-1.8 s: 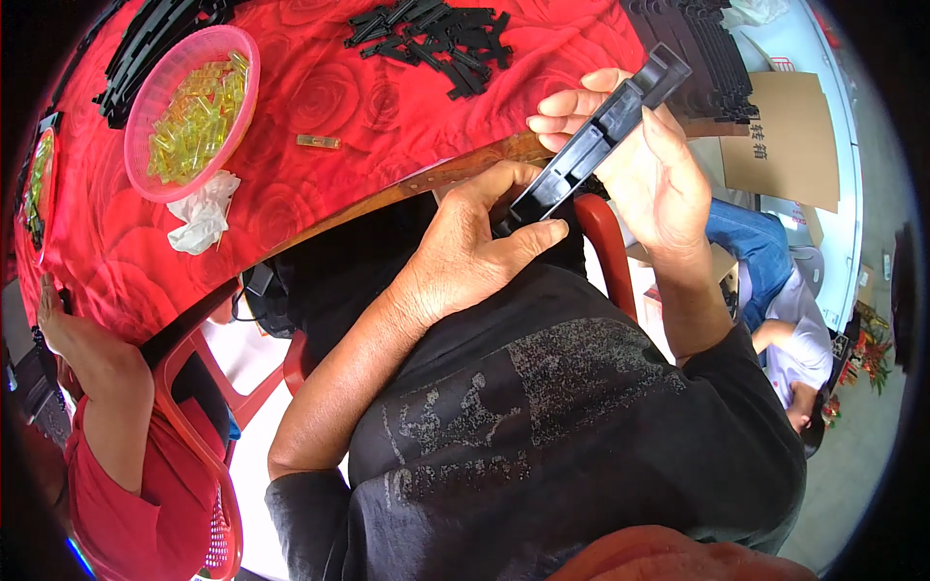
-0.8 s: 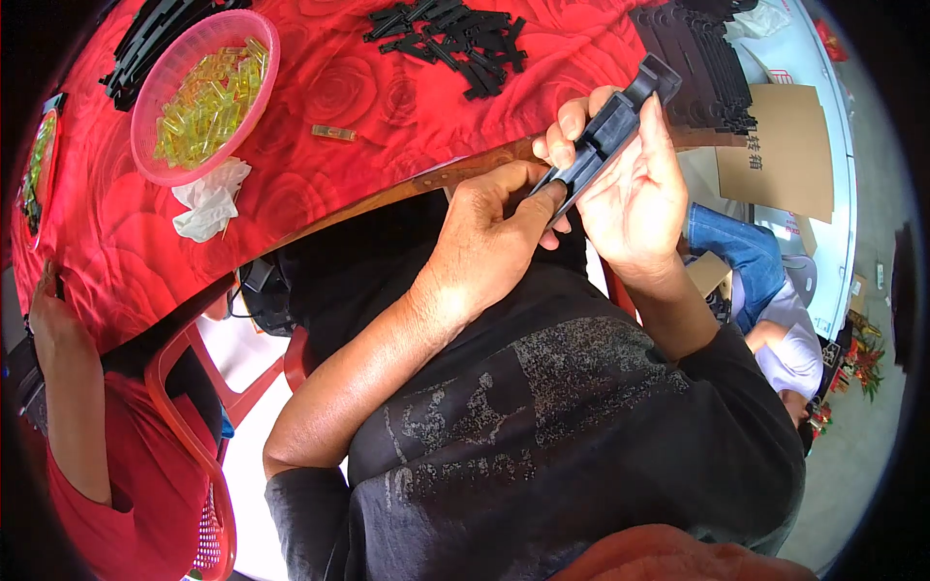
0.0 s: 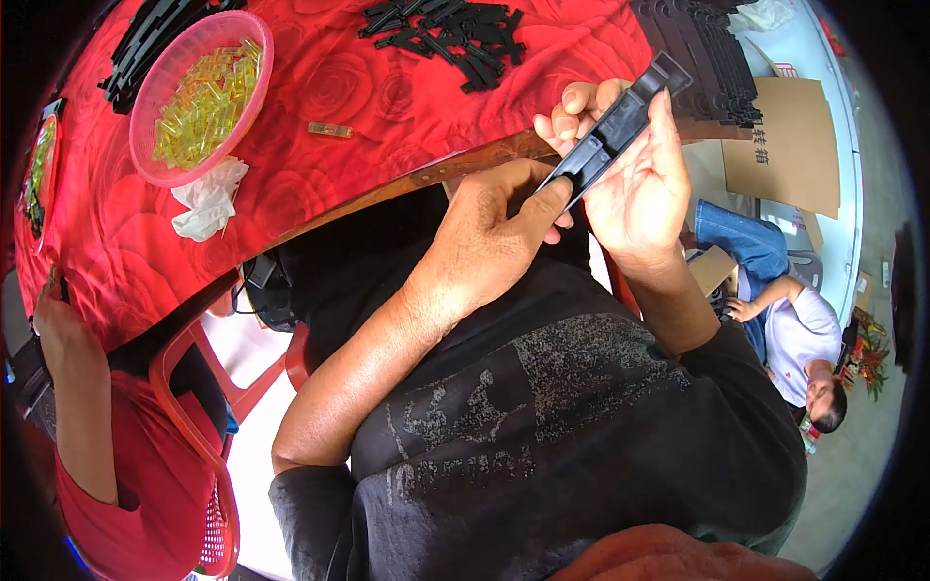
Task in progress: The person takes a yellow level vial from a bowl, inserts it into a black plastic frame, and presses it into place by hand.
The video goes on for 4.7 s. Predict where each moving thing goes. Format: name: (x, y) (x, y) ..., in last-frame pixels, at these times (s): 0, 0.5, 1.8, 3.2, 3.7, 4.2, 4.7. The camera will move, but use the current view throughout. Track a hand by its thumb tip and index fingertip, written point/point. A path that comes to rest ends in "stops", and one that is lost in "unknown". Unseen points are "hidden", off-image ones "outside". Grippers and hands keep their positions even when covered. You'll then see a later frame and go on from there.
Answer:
black plastic level frame: (609, 137) (608, 135) (584, 148) (719, 89) (782, 97) (746, 72) (751, 89)
left hand: (565, 190)/(571, 204) (569, 174)/(570, 192) (551, 178)/(562, 192) (536, 225)/(527, 199) (531, 238)/(523, 220) (527, 237)/(517, 221) (526, 228)/(517, 212)
right hand: (670, 98)/(610, 109) (663, 101)/(604, 126) (625, 118)/(562, 151) (722, 94)/(703, 83) (782, 96)/(776, 97) (758, 76)/(756, 73) (740, 51)/(729, 58)

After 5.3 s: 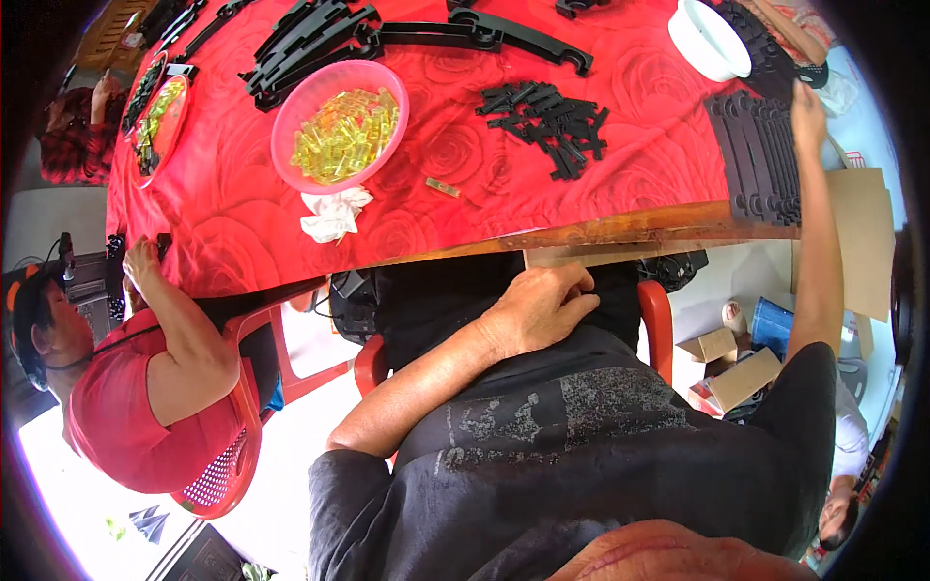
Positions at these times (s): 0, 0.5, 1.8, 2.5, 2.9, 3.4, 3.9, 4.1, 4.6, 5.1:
black plastic level frame: (525, 38) (507, 22) (627, 175) (594, 186) (592, 188) (598, 189) (586, 182) (597, 178) (609, 181) (571, 198)
yellow level vial: hidden hidden hidden hidden hidden hidden (567, 168) (593, 181) (596, 185) (569, 181)
left hand: (595, 303)/(589, 290) (577, 298)/(570, 284) (567, 250)/(565, 241) (371, 122)/(363, 114) (366, 126)/(356, 122) (356, 121)/(347, 119) (563, 174)/(558, 172) (591, 193)/(584, 187) (595, 198)/(590, 181) (549, 178)/(567, 168)
right hand: (807, 91)/(811, 92) (517, 33)/(524, 4) (624, 162)/(612, 150) (610, 173)/(588, 169) (609, 176)/(586, 173) (623, 175)/(593, 173) (612, 177)/(588, 167) (619, 179)/(598, 168) (631, 175)/(604, 166) (598, 185)/(569, 191)

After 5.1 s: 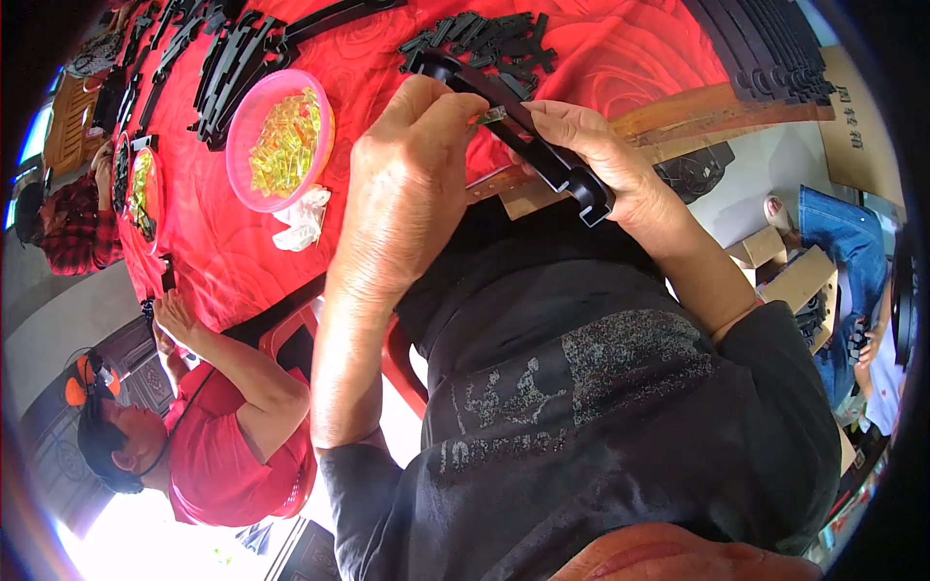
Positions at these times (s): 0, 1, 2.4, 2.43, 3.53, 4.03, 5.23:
black plastic level frame: (511, 131) (506, 157) (533, 149) (533, 148) (525, 159) (541, 147) (562, 145)
yellow level vial: (487, 118) hidden (532, 158) (532, 157) (524, 163) (540, 155) (559, 159)
left hand: (463, 123)/(478, 105) (502, 190)/(499, 171) (493, 165)/(510, 132) (493, 164)/(510, 132) (492, 174)/(497, 146) (521, 166)/(512, 123) (561, 185)/(541, 139)
right hand: (535, 107)/(510, 123) (545, 185)/(500, 131) (562, 182)/(523, 129) (562, 182)/(522, 129) (558, 193)/(519, 141) (574, 186)/(533, 119) (592, 195)/(559, 119)

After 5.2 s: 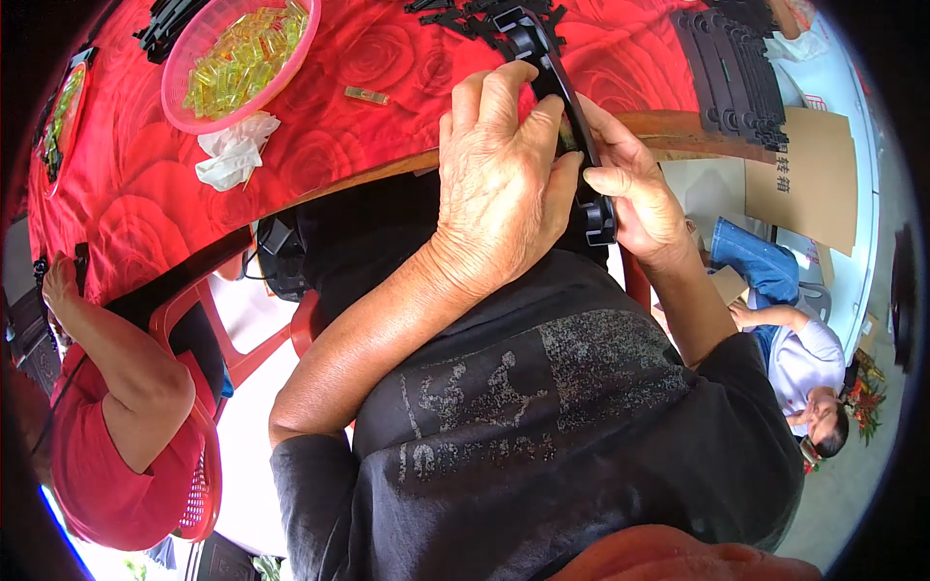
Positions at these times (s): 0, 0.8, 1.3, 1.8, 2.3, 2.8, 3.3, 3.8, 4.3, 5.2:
yellow level vial: (565, 134) (561, 131) (561, 132) (562, 133) (565, 132) (568, 131) (570, 133) (571, 120) (555, 109) (555, 110)
left hand: (557, 161)/(555, 110) (553, 148)/(554, 114) (547, 137)/(541, 120) (541, 121)/(545, 104) (550, 149)/(550, 114) (547, 129)/(550, 106) (543, 140)/(549, 102) (539, 124)/(551, 91) (559, 124)/(541, 142) (553, 126)/(540, 135)

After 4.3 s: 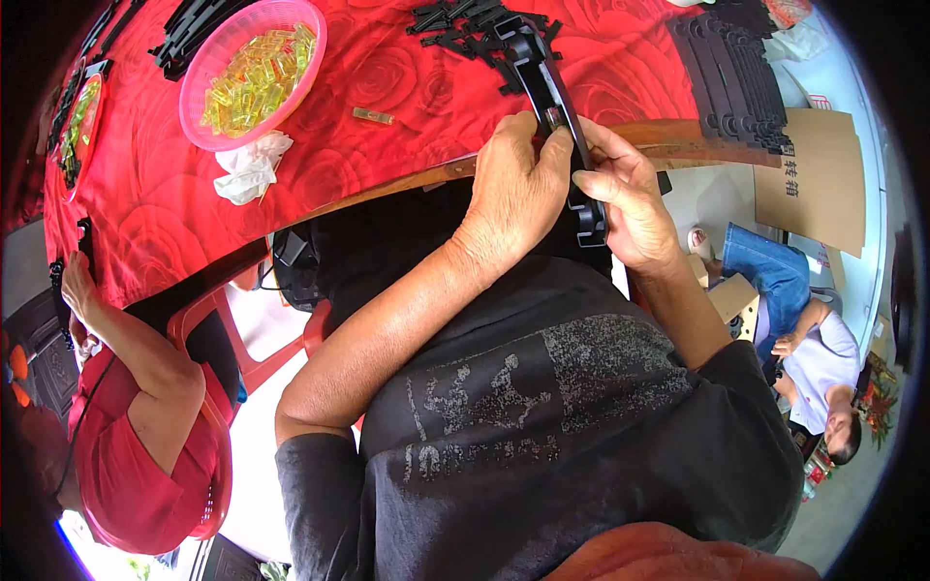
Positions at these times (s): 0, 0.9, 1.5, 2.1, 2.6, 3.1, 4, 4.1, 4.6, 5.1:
black plastic level frame: (559, 126) (557, 131) (556, 133) (571, 137) (592, 133) (590, 127) (592, 117) stops
yellow level vial: (554, 122) (554, 124) (553, 127) (568, 135) (578, 128) (587, 122) stops
left hand: (558, 137)/(541, 155) (551, 139)/(540, 148) (550, 148)/(536, 151) (563, 157)/(550, 149) (592, 190)/(582, 114) (585, 208)/(576, 128) (584, 200)/(579, 108) (583, 198)/(578, 105) (587, 190)/(583, 136) (585, 190)/(581, 144)
right hand: (579, 181)/(562, 122) (578, 181)/(564, 127) (576, 182)/(563, 130) (598, 149)/(566, 120) (617, 130)/(587, 120) (614, 137)/(581, 123) (615, 130)/(584, 117) (614, 128)/(584, 118) (622, 120)/(580, 104) (619, 120)/(579, 107)

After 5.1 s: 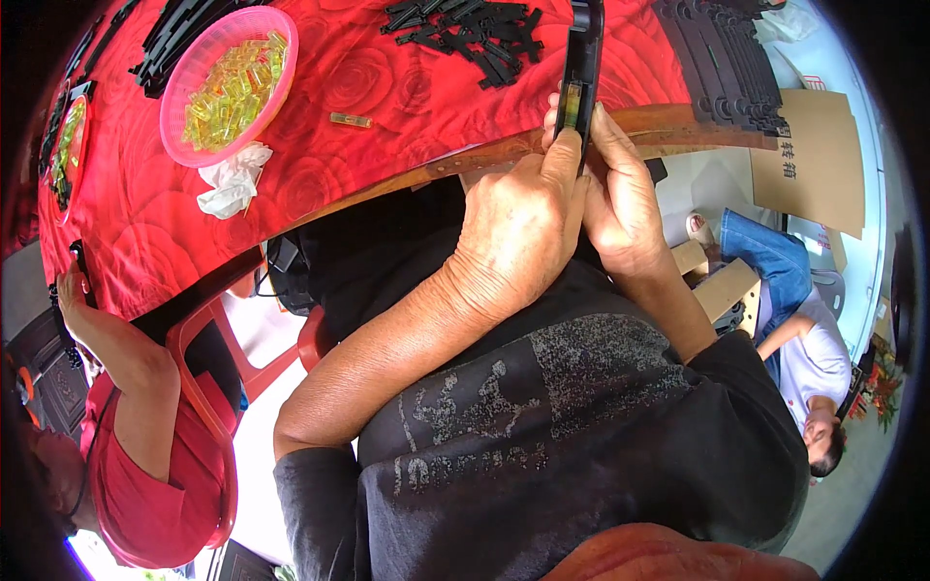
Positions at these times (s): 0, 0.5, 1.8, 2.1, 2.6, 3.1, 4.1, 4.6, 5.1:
black plastic level frame: (578, 106) (576, 108) (556, 111) (553, 111) (547, 114) (550, 114) (531, 167) (528, 167) (534, 174)
yellow level vial: (571, 106) (570, 108) (553, 111) (549, 111) (542, 113) (546, 114) (533, 164) (531, 167) hidden
left hand: (571, 184)/(564, 137) (573, 187)/(564, 139) (542, 134)/(540, 135) (539, 138)/(544, 131) (538, 136)/(541, 126) (549, 145)/(543, 119) (505, 155)/(526, 125) (507, 170)/(501, 152) (530, 183)/(527, 168)
right hand: (604, 109)/(561, 98) (602, 116)/(562, 109) (582, 126)/(554, 112) (576, 125)/(549, 111) (574, 127)/(548, 111) (584, 127)/(556, 115) (555, 140)/(526, 147) (634, 113)/(551, 137) (646, 120)/(572, 133)

